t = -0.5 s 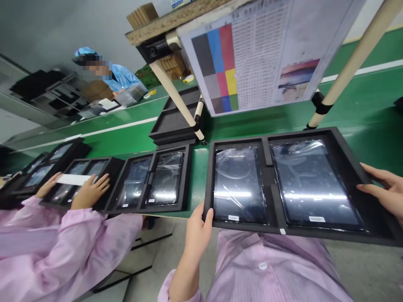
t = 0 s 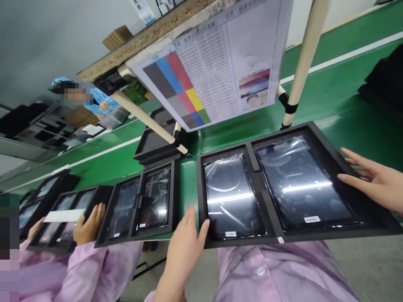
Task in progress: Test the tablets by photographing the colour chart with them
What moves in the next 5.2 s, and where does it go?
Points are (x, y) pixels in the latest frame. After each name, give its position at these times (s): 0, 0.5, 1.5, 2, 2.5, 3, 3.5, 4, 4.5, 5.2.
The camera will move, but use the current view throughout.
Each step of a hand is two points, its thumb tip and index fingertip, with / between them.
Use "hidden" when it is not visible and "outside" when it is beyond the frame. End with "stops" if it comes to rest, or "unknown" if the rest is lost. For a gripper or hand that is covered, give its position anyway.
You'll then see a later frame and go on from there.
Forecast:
black tablet: (230, 195) (228, 195) (228, 195) (228, 195) (228, 190) (220, 194) (225, 186) (229, 154) (229, 154) (218, 164)
left hand: (190, 219)/(187, 212) (225, 162)/(224, 158) (203, 241)/(214, 231) (194, 169)/(196, 163) (196, 159)/(197, 165) (164, 174)/(169, 164) (205, 228)/(171, 201) (220, 204)/(154, 193) (222, 204)/(152, 197) (190, 221)/(164, 184)

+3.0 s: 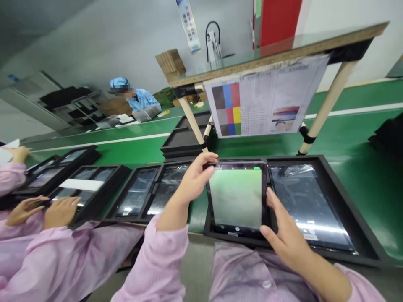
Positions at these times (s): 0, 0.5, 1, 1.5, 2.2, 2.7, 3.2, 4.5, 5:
black tablet: (237, 198) (240, 194) (259, 161) (261, 160) (257, 162) (261, 198) (241, 198) (261, 250) (261, 250)
black tablet: (309, 206) (309, 206) (309, 206) (309, 206) (309, 206) (309, 206) (309, 206) (288, 173) (258, 160)
left hand: (199, 167)/(201, 161) (214, 229)/(188, 197) (234, 208)/(190, 178) (237, 207)/(192, 180) (216, 208)/(196, 176) (199, 197)/(199, 182) (204, 190)/(205, 182) (237, 228)/(216, 182) (234, 207)/(193, 184)
right hand: (249, 225)/(257, 193) (257, 197)/(235, 196) (271, 170)/(256, 169) (271, 170)/(256, 167) (276, 167)/(257, 169) (278, 183)/(282, 144) (310, 205)/(315, 207) (291, 206)/(299, 165) (284, 174)/(249, 170)

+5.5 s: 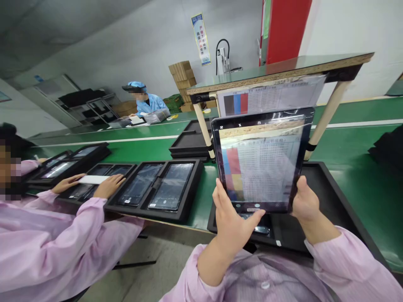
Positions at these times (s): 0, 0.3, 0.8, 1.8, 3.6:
black tablet: (261, 162) (258, 175) (275, 199) (299, 201) (299, 201)
left hand: (246, 208)/(200, 182) (198, 193)/(196, 176) (217, 196)/(218, 187) (217, 203)/(222, 196) (166, 202)/(161, 207)
right hand: (283, 176)/(255, 175) (285, 181)/(256, 177) (301, 185)/(291, 154) (297, 204)/(283, 196) (286, 212)/(268, 204)

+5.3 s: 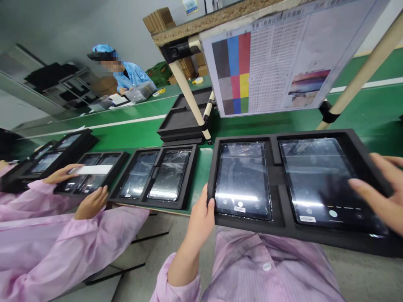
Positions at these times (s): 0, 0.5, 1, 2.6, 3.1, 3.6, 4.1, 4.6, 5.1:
black foam tray: (276, 180) (315, 254) stops
black tablet: (243, 180) (243, 181) (249, 182) (289, 161) (327, 201) (253, 184) (279, 228) stops
black tablet: (324, 183) (344, 189) (344, 189) (344, 189) (344, 189) (344, 189) (343, 185) (323, 151) (296, 148)
left hand: (194, 201)/(196, 184) (195, 198)/(195, 183) (199, 190)/(193, 173) (198, 184)/(198, 162) (211, 191)/(204, 174) (203, 178)/(202, 168) (205, 185)/(202, 170) unknown

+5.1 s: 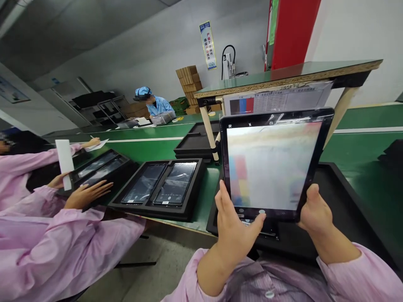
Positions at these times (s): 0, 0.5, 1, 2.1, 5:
black tablet: (272, 166) (271, 166) (270, 166) (323, 209) (308, 201)
black foam tray: (159, 184) (159, 184) (159, 184) (159, 184) (174, 182)
black tablet: (144, 183) (144, 183) (144, 183) (144, 183) (158, 186)
black tablet: (175, 183) (175, 183) (175, 183) (175, 183) (189, 178)
left hand: (241, 211)/(203, 183) (247, 211)/(203, 184) (247, 213)/(201, 185) (252, 195)/(248, 185) (176, 200)/(170, 206)
right hand: (301, 182)/(267, 188) (299, 183)/(264, 187) (295, 184)/(257, 183) (358, 171)/(316, 162) (281, 217)/(268, 212)

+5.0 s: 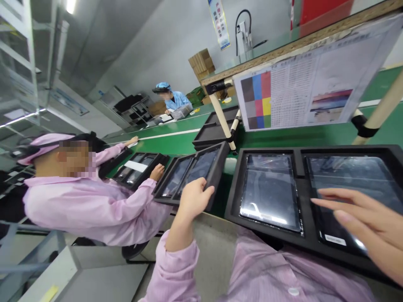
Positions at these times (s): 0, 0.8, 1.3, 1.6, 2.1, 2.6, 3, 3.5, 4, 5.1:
black foam tray: (188, 174) (240, 204) (305, 190) (309, 239) stops
black tablet: (175, 177) (215, 198) (265, 187) (263, 187) (264, 187) (284, 173) (298, 159) (296, 156) (294, 158) (273, 192)
black tablet: (201, 170) (296, 213) (367, 196) (400, 209) stops
left hand: (193, 190)/(188, 196) (181, 202)/(182, 206) (213, 196)/(216, 187) (214, 199)/(216, 186) (214, 196)/(216, 184) (227, 199)/(218, 172) (264, 209)/(213, 169) (262, 207)/(213, 170) (259, 210)/(216, 170) (232, 178)/(234, 171)

